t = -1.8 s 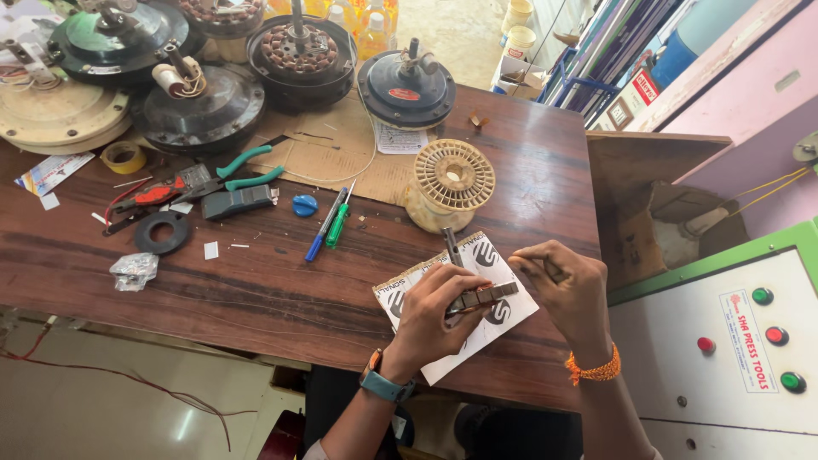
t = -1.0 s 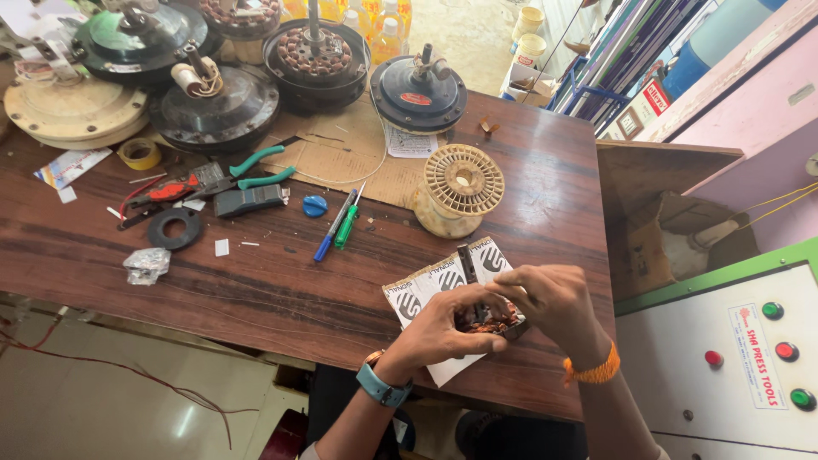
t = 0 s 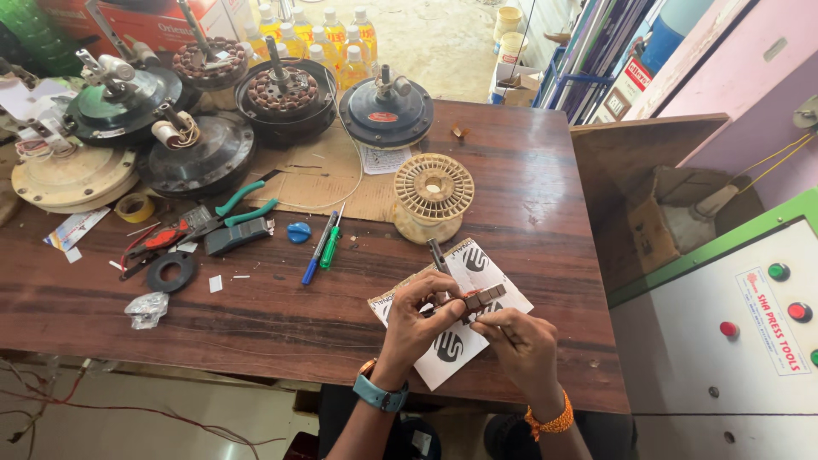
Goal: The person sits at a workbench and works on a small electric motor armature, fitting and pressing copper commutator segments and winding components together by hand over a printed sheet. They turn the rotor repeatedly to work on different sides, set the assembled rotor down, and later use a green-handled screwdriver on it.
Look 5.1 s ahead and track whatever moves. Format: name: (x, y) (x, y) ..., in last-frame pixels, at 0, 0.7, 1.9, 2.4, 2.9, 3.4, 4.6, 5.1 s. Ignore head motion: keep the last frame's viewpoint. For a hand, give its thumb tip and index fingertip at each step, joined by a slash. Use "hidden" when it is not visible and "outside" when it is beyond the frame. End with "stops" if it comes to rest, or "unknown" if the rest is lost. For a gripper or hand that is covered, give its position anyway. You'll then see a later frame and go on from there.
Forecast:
copper-wound motor armature with shaft: (470, 300) (485, 276) (469, 295) (459, 299) (448, 302) (441, 288) (425, 289) (447, 316)
left hand: (464, 305)/(462, 297) (501, 291)/(485, 252) (480, 307)/(475, 277) (470, 315)/(469, 287) (454, 328)/(455, 267) (439, 315)/(457, 279) (430, 309)/(435, 282) (455, 343)/(454, 307)
right hand: (477, 323)/(481, 320) (489, 302)/(491, 302) (529, 260)/(531, 255) (488, 252)/(490, 245) (454, 256)/(457, 248) (442, 247)/(445, 241) (446, 296)/(448, 287) (474, 328)/(481, 325)

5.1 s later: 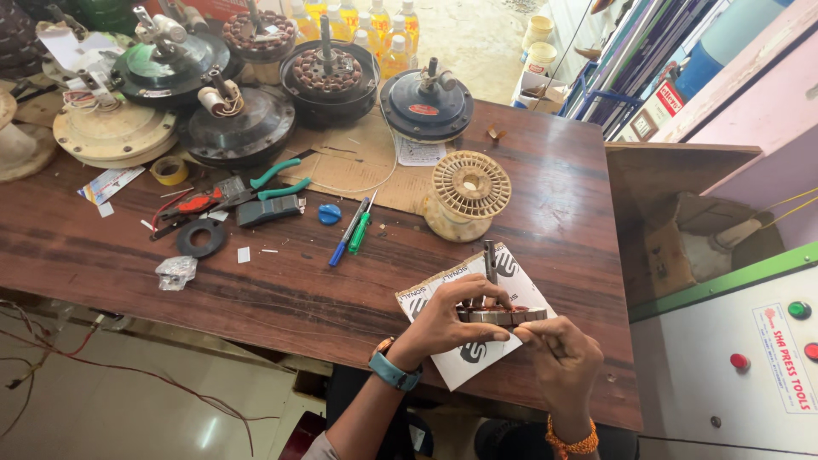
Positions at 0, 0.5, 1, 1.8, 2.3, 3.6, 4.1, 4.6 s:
copper-wound motor armature with shaft: (500, 314) (514, 301) (519, 302) (504, 297) (497, 297) (495, 307) (475, 285) (492, 298)
left hand: (507, 342)/(506, 307) (518, 314)/(513, 283) (529, 320)/(530, 288) (515, 316)/(515, 286) (508, 311)/(500, 289) (504, 330)/(501, 274) (484, 303)/(481, 281) (496, 320)/(491, 297)
right hand: (519, 329)/(526, 327) (512, 331)/(516, 332) (549, 329)/(550, 323) (539, 281)/(543, 282) (553, 307)/(558, 310) (496, 262)/(502, 256) (493, 277)/(498, 272) (510, 310)/(508, 301)

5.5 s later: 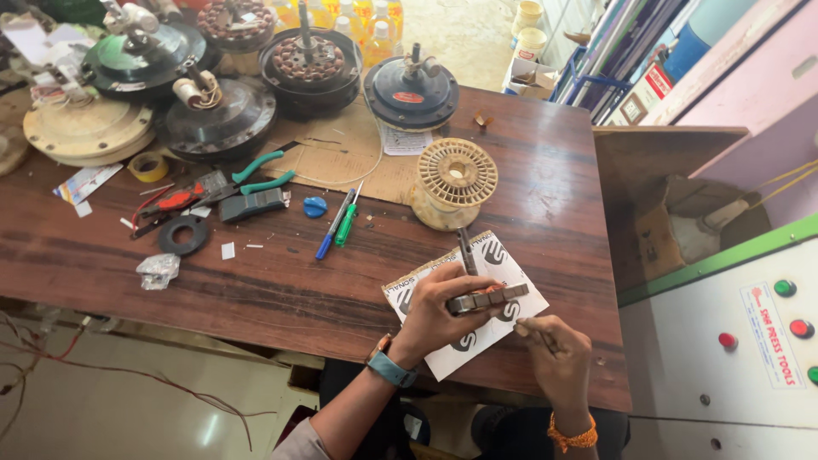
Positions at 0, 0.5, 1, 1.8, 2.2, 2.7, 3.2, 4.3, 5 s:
copper-wound motor armature with shaft: (487, 299) (483, 298) (479, 298) (463, 292) (462, 279) (469, 286) (476, 286) (483, 289) (485, 314)
left hand: (497, 316)/(498, 284) (491, 309)/(493, 284) (485, 312)/(488, 289) (458, 321)/(478, 280) (466, 299)/(468, 270) (468, 312)/(469, 282) (487, 302)/(487, 265) (489, 302)/(489, 268) (489, 359)/(490, 298)
right hand: (523, 327)/(522, 321) (541, 292)/(543, 288) (513, 269)/(511, 263) (473, 246)/(472, 240) (478, 266)/(481, 260) (487, 303)/(484, 294) (514, 319)/(510, 309) (541, 270)/(541, 262) (490, 265)/(490, 257)

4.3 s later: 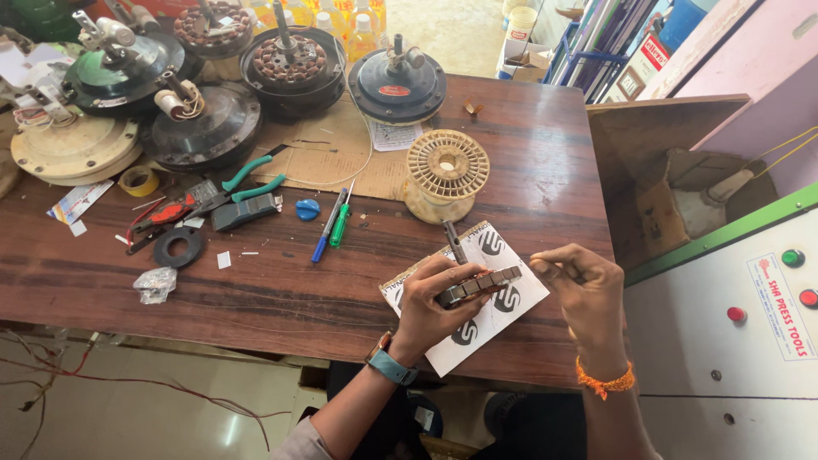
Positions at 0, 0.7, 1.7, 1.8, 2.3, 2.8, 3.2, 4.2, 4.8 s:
copper-wound motor armature with shaft: (478, 286) (481, 311) (456, 279) (458, 279) (468, 280) (467, 279) (487, 292) (482, 286) (496, 317)
left hand: (484, 298)/(482, 265) (488, 355)/(486, 294) (457, 308)/(462, 274) (459, 304)/(463, 271) (467, 307)/(469, 276) (466, 301)/(460, 272) (503, 315)/(494, 266) (489, 300)/(487, 275) (509, 355)/(492, 268)
right hand: (535, 263)/(535, 255) (484, 261)/(483, 253) (487, 263)/(488, 259) (491, 276)/(492, 271) (489, 299)/(484, 290) (482, 316)/(478, 305) (504, 332)/(500, 321) (522, 268)/(523, 261) (494, 252)/(498, 246)

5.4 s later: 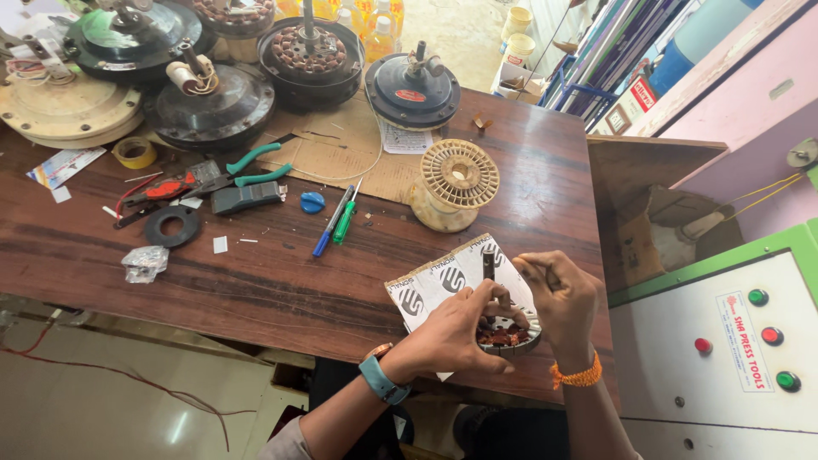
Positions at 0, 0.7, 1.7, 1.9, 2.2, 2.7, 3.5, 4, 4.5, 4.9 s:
copper-wound motor armature with shaft: (505, 331) (518, 333) (508, 299) (508, 297) (508, 297) (499, 284) (499, 287) (495, 286) (501, 290) (508, 290)
left hand: (505, 373)/(503, 299) (522, 371)/(529, 328) (521, 321)/(497, 273) (519, 321)/(505, 258) (517, 320)/(506, 286) (510, 299)/(495, 272) (509, 301)/(506, 272) (506, 301)/(504, 274) (513, 310)/(504, 253) (515, 308)/(521, 275)
right hand: (518, 262)/(525, 256) (540, 257)/(548, 251) (526, 328)/(530, 326) (517, 329)/(521, 329) (518, 328)/(523, 326) (503, 344)/(504, 339) (584, 276)/(586, 273) (537, 230)/(538, 224) (508, 233)/(507, 229) (509, 228)/(511, 226)

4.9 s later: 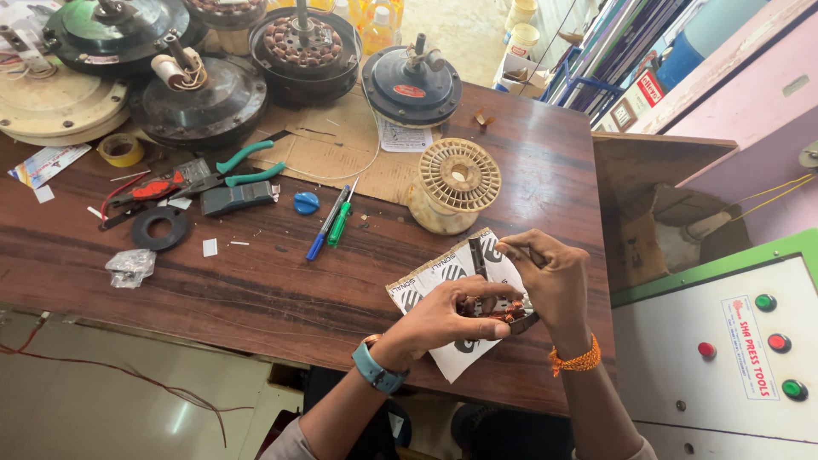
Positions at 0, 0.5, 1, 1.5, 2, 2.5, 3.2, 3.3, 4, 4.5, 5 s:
copper-wound motor armature with shaft: (500, 310) (487, 298) (491, 303) (504, 318) (511, 308) (496, 301) (494, 318) (497, 322) (487, 301) (497, 308) (498, 303)
left hand: (505, 332)/(514, 293) (483, 300)/(484, 288) (484, 296)/(486, 289) (511, 327)/(497, 299) (522, 322)/(511, 293) (505, 316)/(501, 285) (504, 344)/(495, 289) (507, 357)/(501, 285) (499, 323)/(495, 291) (509, 332)/(502, 298) (507, 324)/(499, 290)
right hand: (502, 243)/(504, 241) (510, 260)/(514, 253) (518, 328)/(516, 323) (502, 332)/(502, 324) (536, 341)/(530, 351) (567, 307)/(564, 304) (506, 269)/(508, 264) (503, 269)/(508, 265) (519, 292)/(522, 285) (543, 303)/(541, 292) (512, 324)/(512, 311)

